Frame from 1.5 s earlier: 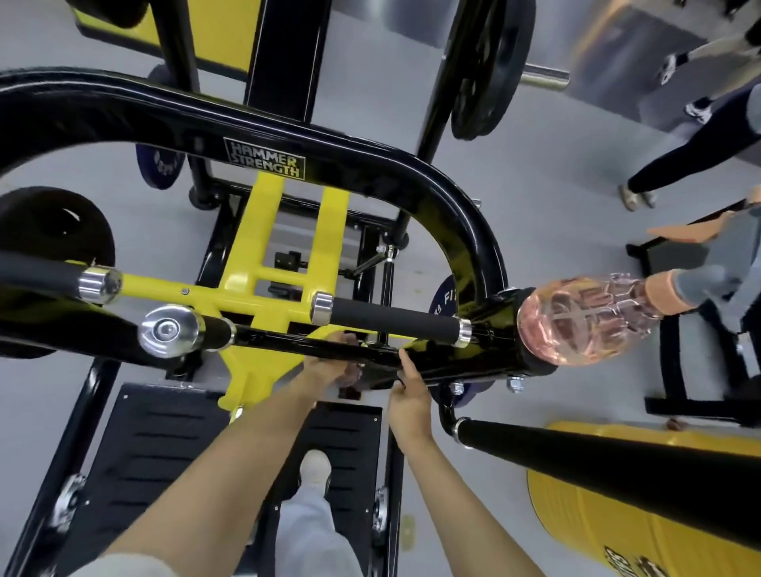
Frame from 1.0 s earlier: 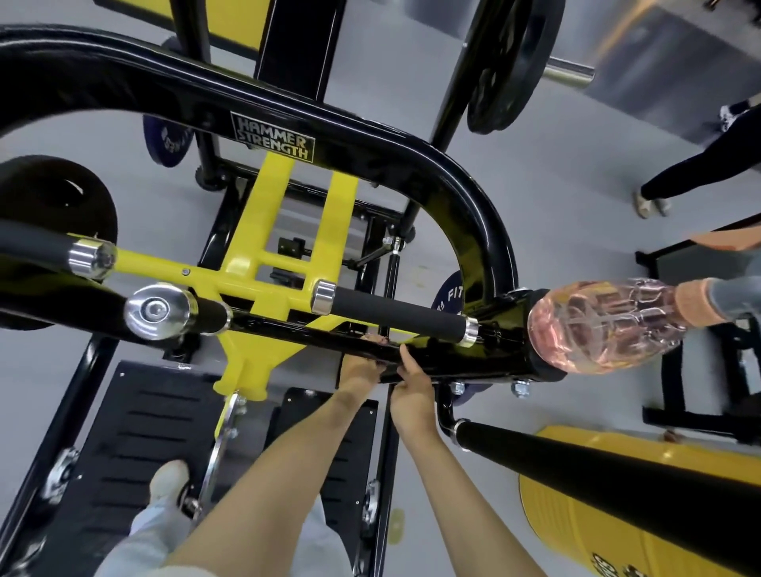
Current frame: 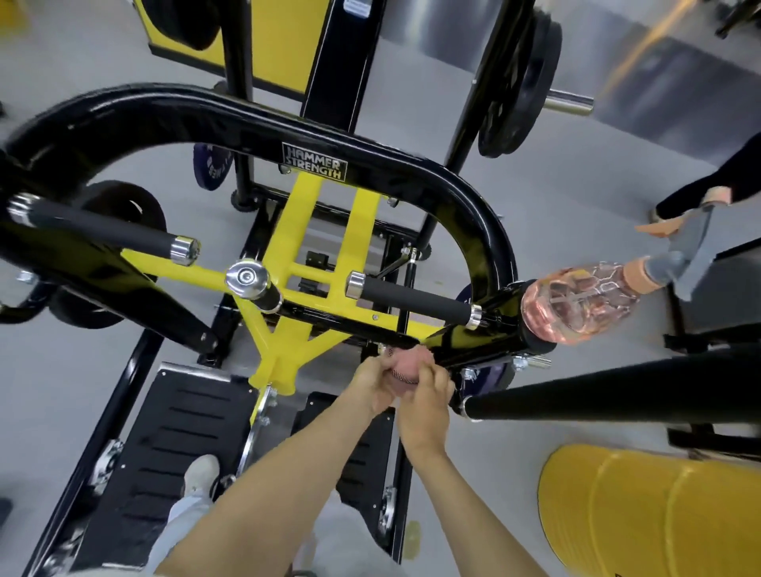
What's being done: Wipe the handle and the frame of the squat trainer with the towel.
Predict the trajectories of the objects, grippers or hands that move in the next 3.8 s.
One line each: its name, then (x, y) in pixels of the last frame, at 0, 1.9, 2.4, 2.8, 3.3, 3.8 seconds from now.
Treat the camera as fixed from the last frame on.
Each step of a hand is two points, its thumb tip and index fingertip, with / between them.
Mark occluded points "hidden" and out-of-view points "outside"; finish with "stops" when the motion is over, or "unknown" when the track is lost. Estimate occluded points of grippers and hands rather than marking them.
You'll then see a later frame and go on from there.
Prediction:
pink translucent spray bottle: (594, 297) (597, 297) (519, 315) (459, 329) (387, 345) (392, 328)
pink towel with dark trim: (408, 366) (579, 440) (590, 376) (590, 360) (561, 265) (570, 313)
left hand: (395, 361)/(412, 360) (672, 311)/(662, 248) unknown
right hand: (418, 391)/(418, 356) (599, 431)/(595, 427) (601, 354)/(593, 351) (597, 343)/(595, 339) (559, 277)/(552, 271) (538, 327)/(517, 314)

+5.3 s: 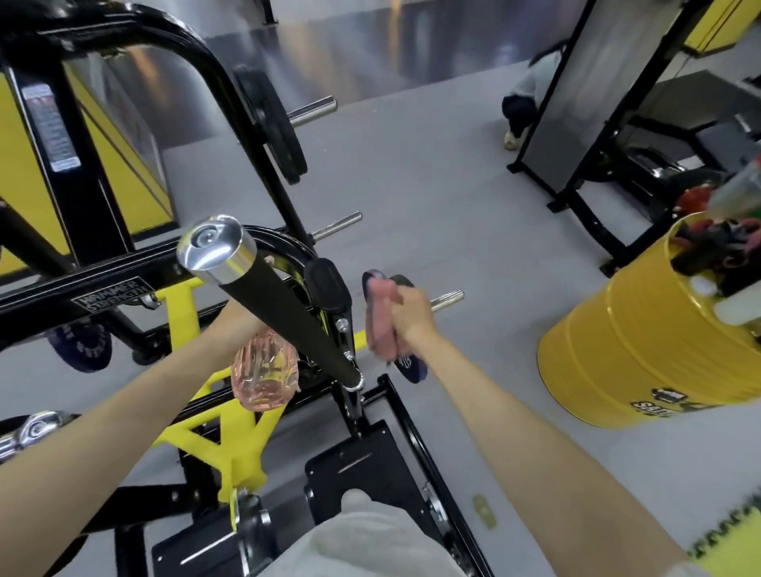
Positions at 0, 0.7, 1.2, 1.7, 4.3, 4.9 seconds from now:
pink translucent spray bottle: hidden (238, 389) (236, 401) (239, 403) (195, 483) outside
pink towel with dark trim: (382, 316) (311, 265) (340, 269) (409, 280) hidden (156, 515)
right hand: (386, 301)/(378, 309) (323, 262)/(329, 269) (359, 327)/(369, 335) (415, 285)/(399, 287) unknown

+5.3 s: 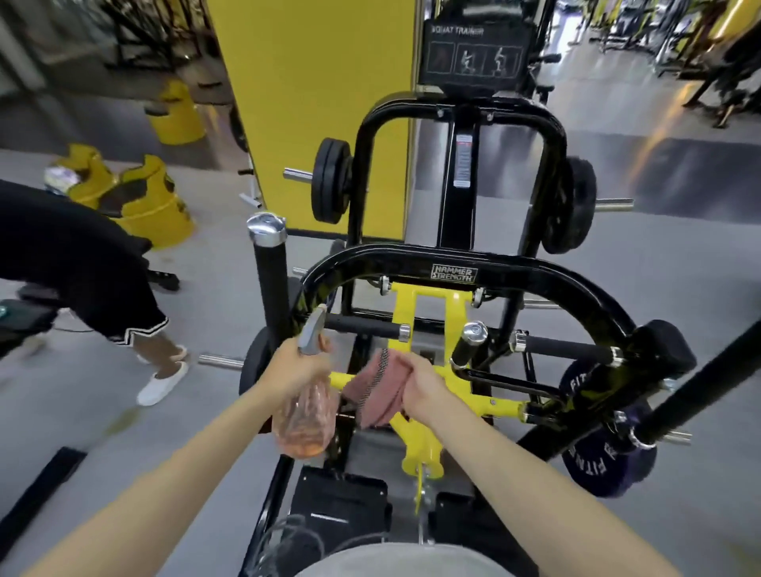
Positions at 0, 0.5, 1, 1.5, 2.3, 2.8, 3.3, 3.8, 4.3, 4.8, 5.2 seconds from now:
pink translucent spray bottle: (306, 407) (246, 404) (227, 453) (234, 489) (240, 282) (271, 275) (271, 277) (271, 267) stops
pink towel with dark trim: (378, 388) (354, 380) (350, 400) (341, 417) (325, 390) (332, 392) (335, 388) (334, 372) (318, 402) (202, 307) (303, 212)
left hand: (326, 370)/(329, 356) (281, 352)/(277, 302) (258, 408)/(267, 376) (258, 445)/(261, 436) (248, 245)/(238, 232) (286, 224)/(284, 233) (292, 243)/(284, 231) (225, 279)/(219, 279) (321, 366)/(335, 375) (197, 271)/(199, 264) (306, 199)/(306, 218)
right hand: (395, 359)/(385, 359) (341, 329)/(335, 341) (338, 353)/(336, 367) (336, 374)/(331, 388) (318, 352)/(319, 362) (332, 356)/(327, 363) (333, 354)/(327, 359) (334, 343)/(328, 342) (311, 362)/(300, 362) (296, 289)/(300, 266) (276, 257)/(268, 251)

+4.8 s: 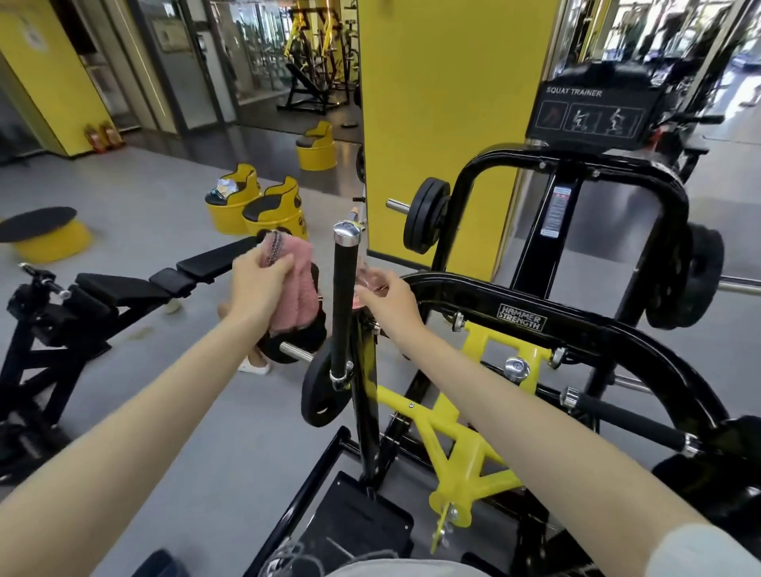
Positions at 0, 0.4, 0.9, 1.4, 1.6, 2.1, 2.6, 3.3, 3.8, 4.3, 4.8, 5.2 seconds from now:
pink towel with dark trim: (289, 281) (375, 225) (338, 255) (338, 269) (330, 283) (329, 265) (337, 250) (310, 241) (335, 263) (330, 340) (330, 361) (321, 385)
left hand: (292, 254)/(295, 250) (379, 216)/(376, 230) (328, 245)/(340, 232) (325, 264)/(337, 245) (316, 296)/(331, 272) (354, 297)/(357, 277) (325, 229)/(347, 222) (314, 222)/(324, 216) (328, 274)/(335, 255) (329, 334)/(328, 342) (328, 357)/(330, 362) (328, 358)/(331, 368)
right hand: (359, 285)/(367, 269) (350, 258)/(345, 252) (342, 260)/(342, 256) (358, 269)/(342, 254) (370, 232)/(347, 256) (382, 229)/(348, 256) (381, 230)/(348, 254) (375, 226)/(362, 242) (325, 220)/(319, 225) (328, 217)/(320, 227) (335, 216)/(325, 228) (343, 218)/(328, 229)

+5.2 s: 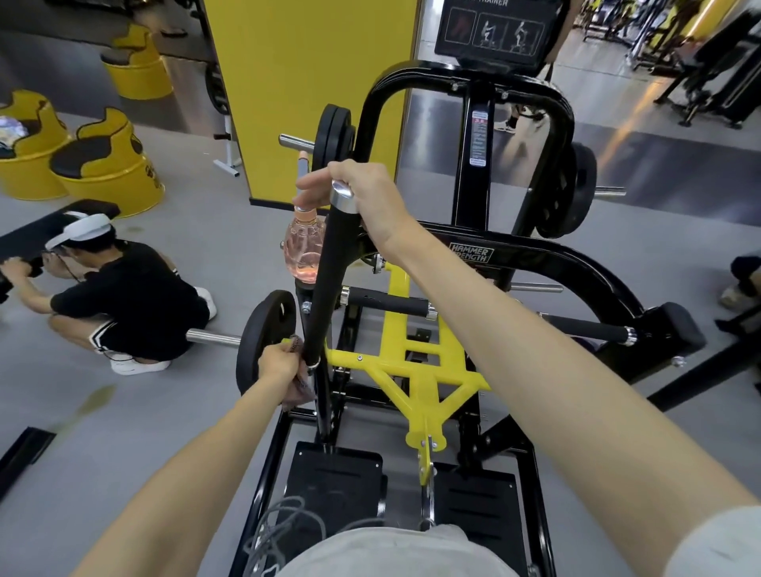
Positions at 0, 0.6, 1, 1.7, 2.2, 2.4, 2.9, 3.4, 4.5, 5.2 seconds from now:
pink towel with dark trim: (297, 381) (306, 309) (314, 242) (302, 236) (299, 310) (294, 332) (287, 359) (286, 361) (335, 214) (323, 301)
left hand: (296, 348)/(304, 358) (311, 275)/(312, 274) (325, 198)/(330, 193) (315, 210)/(331, 216) (301, 288)/(331, 288) (298, 310)/(329, 314) (300, 334)/(315, 340) (294, 337)/(310, 344) (324, 233)/(326, 184) (325, 312)/(339, 300)
right hand: (328, 172)/(303, 190) (326, 174)/(304, 185) (333, 172)/(307, 174) (339, 149)/(331, 126) (339, 162)/(311, 180) (340, 162)/(312, 182) (334, 162)/(305, 190) (335, 162)/(304, 192) (342, 158)/(319, 169) (344, 156)/(314, 160)

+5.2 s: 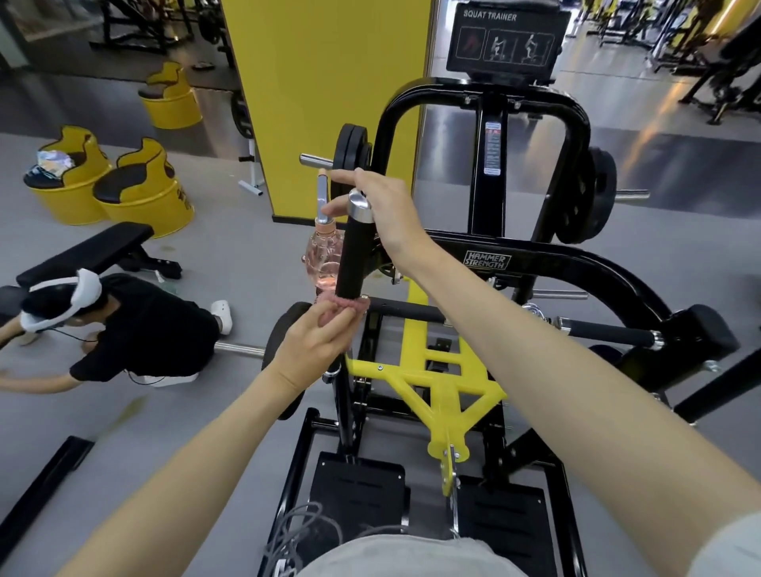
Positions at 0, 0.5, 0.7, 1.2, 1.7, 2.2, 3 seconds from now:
pink towel with dark trim: (342, 308) (323, 360) (323, 375) (333, 406) (346, 370) (351, 288) (391, 209)
left hand: (345, 318)/(358, 306) (316, 385)/(332, 370) (309, 420)/(327, 395) (322, 388)/(325, 388) (327, 366)/(342, 359) (334, 270)/(344, 253) (424, 173)/(419, 99)
right hand: (359, 171)/(332, 176) (360, 172)/(334, 173) (358, 173)/(330, 180) (356, 173)/(324, 190) (358, 175)/(326, 189) (351, 184)/(333, 202) (405, 139)/(385, 155)

